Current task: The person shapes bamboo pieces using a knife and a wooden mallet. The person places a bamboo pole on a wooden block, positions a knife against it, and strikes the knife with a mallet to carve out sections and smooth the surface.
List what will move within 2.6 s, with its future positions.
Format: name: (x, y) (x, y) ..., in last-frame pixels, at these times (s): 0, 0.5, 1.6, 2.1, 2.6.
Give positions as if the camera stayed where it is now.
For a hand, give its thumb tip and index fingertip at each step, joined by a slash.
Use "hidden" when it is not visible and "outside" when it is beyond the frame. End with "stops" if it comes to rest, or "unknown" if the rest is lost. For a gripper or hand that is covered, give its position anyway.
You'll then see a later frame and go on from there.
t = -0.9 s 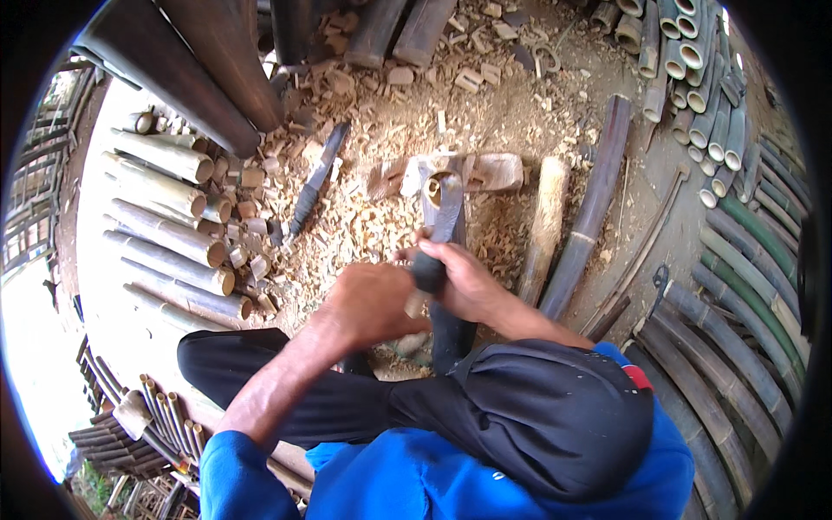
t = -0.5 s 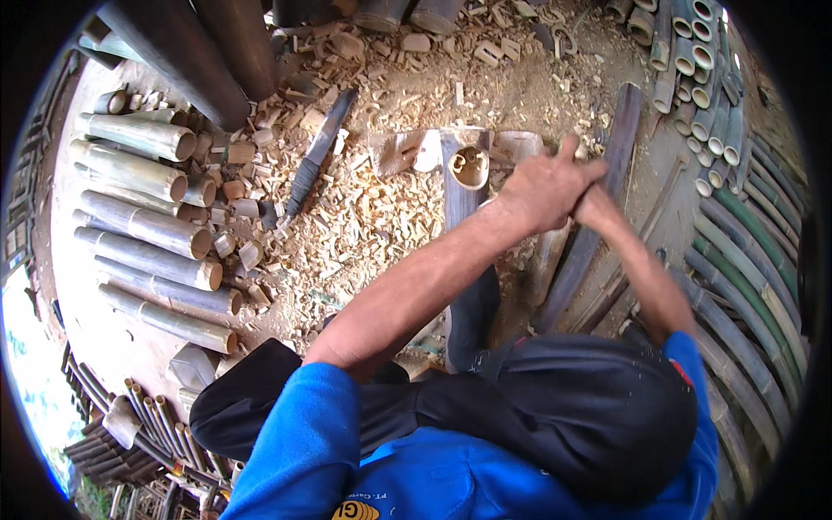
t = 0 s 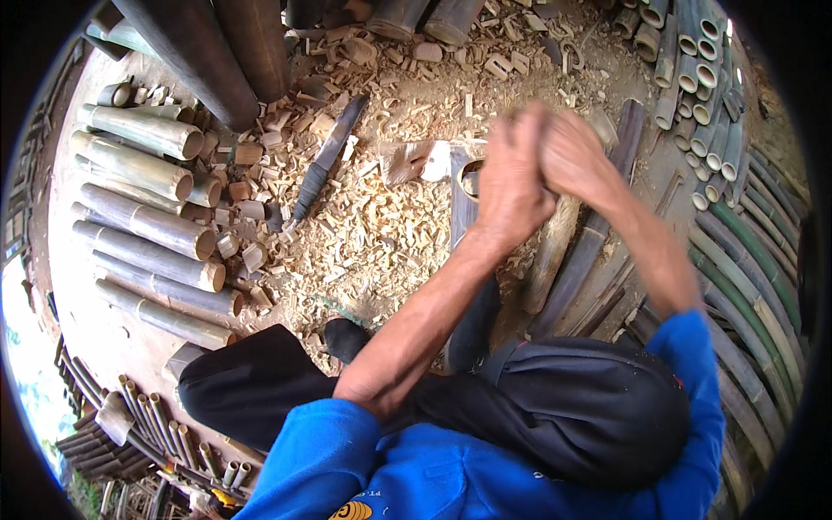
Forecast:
carving knife with black-wrapped wooden handle: (553, 159) (541, 158) (538, 188) (540, 232) (529, 238)
left hand: (537, 180)/(539, 121) (551, 176)/(585, 123) (564, 194)/(561, 109) (537, 238)/(556, 182) (530, 258)/(552, 219)
right hand: (516, 148)/(518, 141) (546, 150)/(546, 136) (541, 182)/(542, 170) (518, 236)/(506, 209) (508, 228)/(505, 192)

